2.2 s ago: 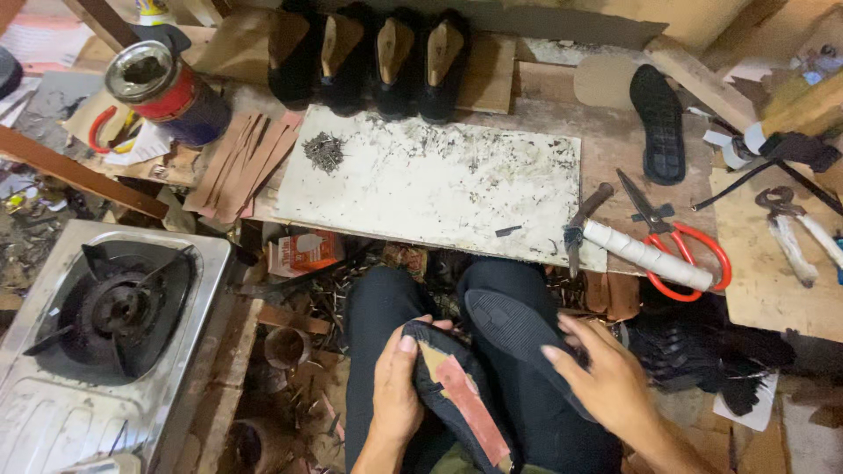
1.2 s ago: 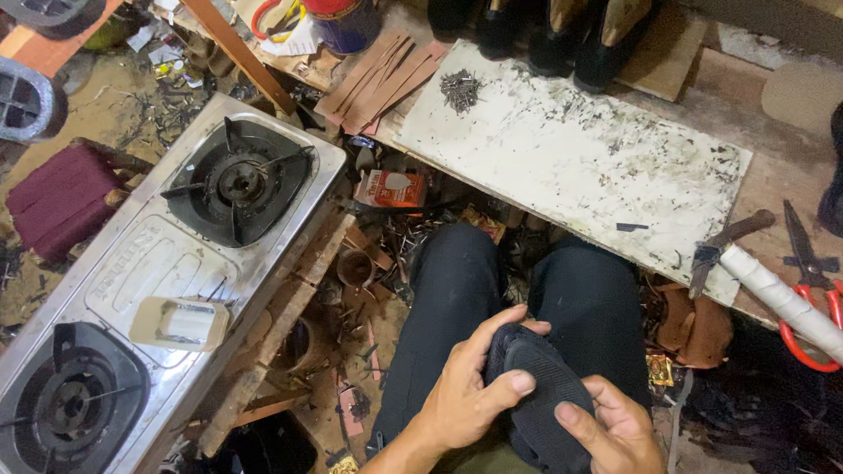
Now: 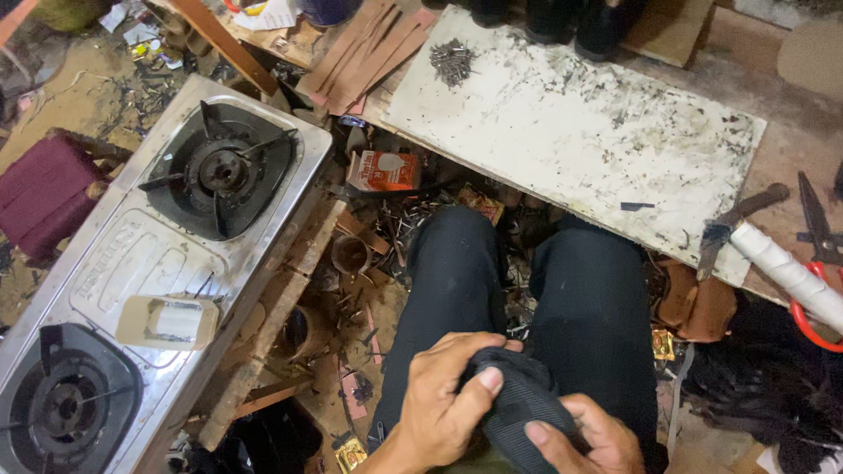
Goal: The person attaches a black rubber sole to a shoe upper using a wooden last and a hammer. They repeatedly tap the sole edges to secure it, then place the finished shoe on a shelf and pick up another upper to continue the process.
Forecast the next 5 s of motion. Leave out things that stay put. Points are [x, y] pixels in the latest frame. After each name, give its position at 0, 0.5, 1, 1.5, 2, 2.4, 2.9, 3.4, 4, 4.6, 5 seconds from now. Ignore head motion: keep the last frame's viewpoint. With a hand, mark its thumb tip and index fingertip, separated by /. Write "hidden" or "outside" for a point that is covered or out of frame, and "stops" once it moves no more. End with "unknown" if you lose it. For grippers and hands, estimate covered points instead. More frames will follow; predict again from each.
black rubber sole: [529, 421] [480, 433] [465, 435] [467, 429] [494, 423] [538, 395] [537, 382] [540, 361] [544, 359] [543, 391] [541, 437]
black shoe upper on wooden last: [485, 375] [481, 387] [466, 390] [474, 388] [493, 376] [527, 349] [539, 313] [546, 306] [550, 300] [522, 346] [509, 386]
left hand: [494, 376]/[502, 339] [444, 399]/[449, 380] [427, 407]/[430, 384] [437, 406]/[442, 380] [429, 397]/[425, 377] [502, 414]/[493, 378] [529, 342]/[519, 320] [534, 322]/[518, 311] [537, 307]/[531, 263] [555, 353]/[556, 309] [545, 397]/[547, 355]
right hand: [537, 430]/[538, 417] [488, 441]/[494, 426] [479, 429]/[485, 428] [483, 421]/[495, 436] [556, 434]/[547, 384] [563, 368]/[571, 336] [558, 374]/[571, 353] [562, 356]/[575, 339] [567, 354]/[580, 337] [562, 393]/[575, 371] [550, 423]/[575, 399]

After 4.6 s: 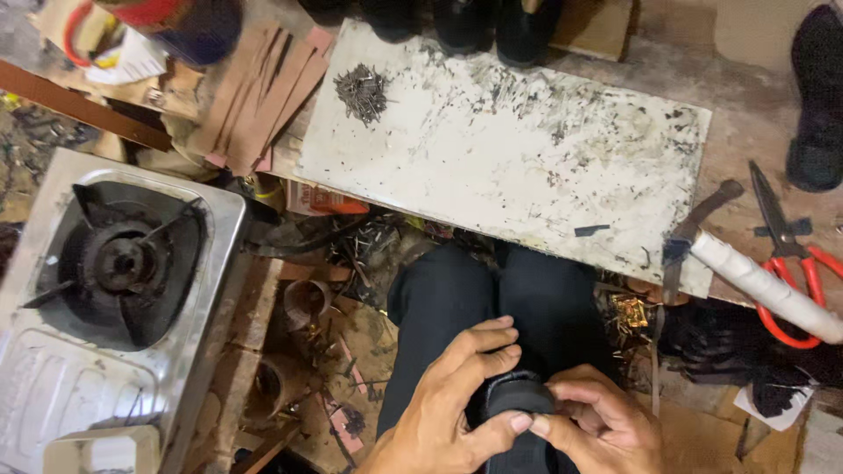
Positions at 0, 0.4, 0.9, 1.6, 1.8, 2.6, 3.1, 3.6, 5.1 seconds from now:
black rubber sole: [519, 441] outside outside outside outside outside outside outside outside
black shoe upper on wooden last: [490, 392] [482, 449] outside [446, 458] [445, 460] [440, 472] [450, 466] [457, 462] [528, 442]
left hand: [522, 420]/[517, 358] outside/[513, 429] outside outside/[424, 446] outside/[423, 457] outside outside/[400, 473] outside/[428, 458] outside/[515, 415]
right hand: [540, 422]/[549, 397] [531, 462]/[552, 435] outside/[511, 461] outside outside outside outside outside outside/[542, 415]

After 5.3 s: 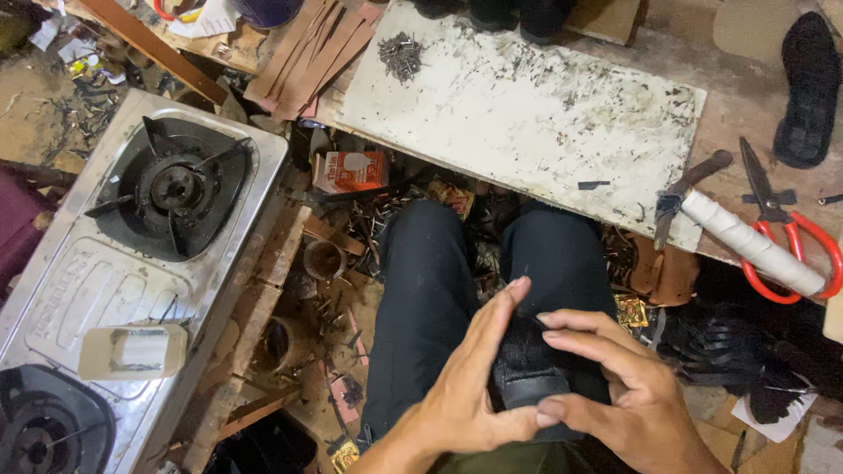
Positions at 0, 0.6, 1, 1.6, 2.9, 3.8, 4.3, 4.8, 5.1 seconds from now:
black rubber sole: [540, 403] [555, 390] [481, 441] [476, 438] [491, 431] [502, 443] [505, 449] [508, 463] [509, 460]
black shoe upper on wooden last: [527, 355] [544, 353] [471, 408] [478, 410] [498, 413] [475, 413] [494, 426] [488, 430] [478, 425]
left hand: [546, 410]/[505, 292] [555, 397]/[528, 306] [417, 465]/[422, 394] [463, 460]/[488, 370] [481, 449]/[496, 379] [503, 451]/[510, 389] [505, 469]/[512, 407] outside/[510, 421] outside/[511, 423]
right hand: [546, 409]/[543, 340] [531, 400]/[542, 331] [538, 428]/[536, 373] [504, 448]/[507, 407] [504, 429]/[519, 393] [510, 436]/[526, 419] [526, 459]/[532, 422] [538, 473]/[536, 432] outside/[530, 436]

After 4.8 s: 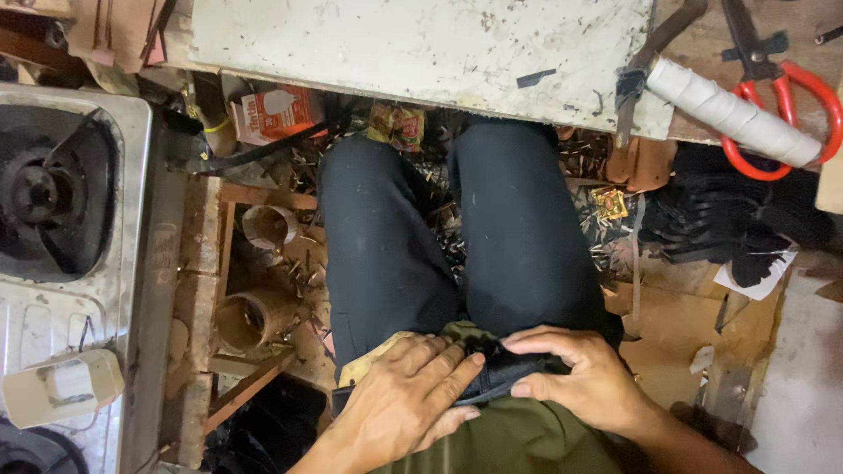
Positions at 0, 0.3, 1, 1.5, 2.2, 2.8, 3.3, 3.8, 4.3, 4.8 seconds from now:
black rubber sole: [485, 392] [485, 390] [454, 372] [458, 373] [473, 371] [487, 376] [451, 337] [417, 331] [426, 396] [445, 407]
black shoe upper on wooden last: [461, 365] [450, 363] [458, 338] [459, 339] [474, 341] [482, 345] [434, 298] [412, 288] [426, 359] [446, 367]
left hand: [475, 415]/[477, 356] [474, 418]/[479, 358] [396, 407]/[381, 345] [430, 397]/[421, 339] [471, 393]/[456, 334] [464, 399]/[455, 345] [356, 342]/[348, 302] [370, 303]/[361, 270] [404, 394]/[395, 356] [421, 410]/[409, 370]
right hand: [520, 391]/[514, 352] [506, 402]/[507, 358] [513, 357]/[508, 298] [490, 363]/[484, 307] [488, 369]/[499, 329] [521, 379]/[505, 322] [529, 320]/[523, 297] [443, 349]/[448, 300] [447, 398]/[467, 371] [468, 389]/[472, 345]

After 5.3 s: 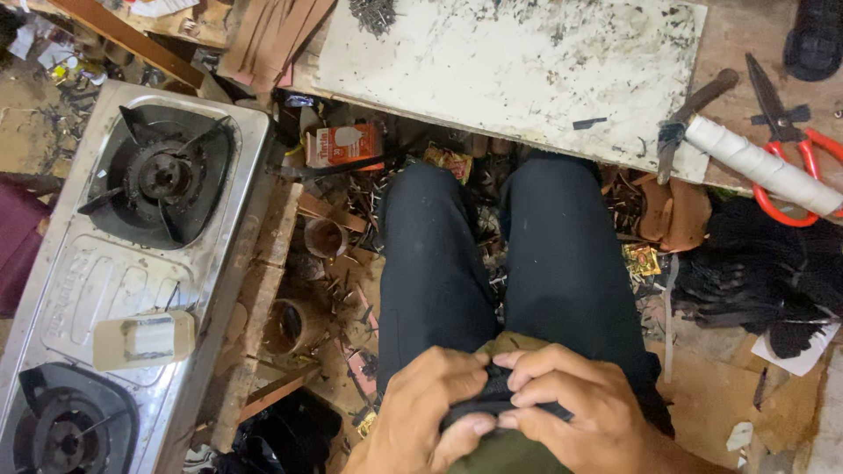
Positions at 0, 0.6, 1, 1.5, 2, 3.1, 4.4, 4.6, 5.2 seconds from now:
black rubber sole: [493, 409] [512, 404] [516, 339] [552, 340] [546, 313] [535, 317] [614, 384] [629, 355] [536, 296]
black shoe upper on wooden last: [498, 378] [520, 358] [497, 337] [519, 343] [516, 320] [511, 324] [591, 374] [581, 345] [501, 287]
hammer with white wrapped handle: [746, 158] [746, 158] [758, 152] [632, 330] [637, 324] [620, 297] [680, 397] [722, 387] [664, 443]
left hand: [492, 423]/[477, 380] [470, 365]/[479, 339] [459, 231]/[488, 220] [502, 228]/[512, 234] [520, 231]/[519, 236] [546, 286]/[514, 242] [631, 425]/[632, 314] [602, 430]/[614, 355] [483, 280]/[539, 301]
right hand: [504, 422]/[523, 399] [516, 378]/[524, 344] [707, 152]/[722, 116] [606, 294]/[589, 270] [592, 294]/[582, 284] [567, 274]/[586, 304] [641, 378]/[626, 333] [670, 345]/[657, 304] [607, 430]/[612, 390]

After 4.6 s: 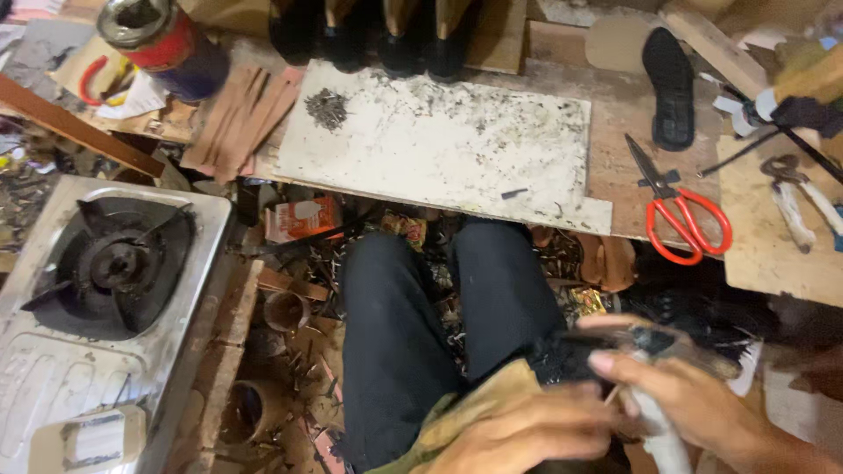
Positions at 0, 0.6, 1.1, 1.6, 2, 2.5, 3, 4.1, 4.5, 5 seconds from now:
black rubber sole: [566, 383] [487, 341] [490, 357] [493, 363] [493, 372] [497, 373] [487, 366] [486, 348] [490, 356] [464, 330]
black shoe upper on wooden last: [527, 379] [456, 336] [460, 349] [461, 355] [461, 365] [463, 366] [458, 362] [458, 348] [461, 356] [438, 329]
hammer with white wrapped handle: [648, 402] [605, 461] [591, 443] [586, 398] [568, 377] [553, 330] [564, 381] [574, 359] [579, 356] [539, 317]
left hand: [549, 454]/[546, 382] [439, 332]/[491, 345] [452, 360]/[482, 364] [452, 372]/[472, 359] [456, 385]/[478, 375] [461, 388]/[469, 368] [454, 315]/[435, 287] [470, 332]/[459, 314] [469, 353]/[462, 330] [443, 320]/[432, 291]
right hand: [600, 370]/[588, 336] [565, 461]/[564, 420] [539, 444]/[537, 415] [538, 417]/[535, 399] [525, 381]/[523, 374] [516, 322]/[523, 334] [533, 363]/[526, 369] [527, 369]/[526, 364] [546, 361]/[544, 371] [520, 334]/[504, 323]

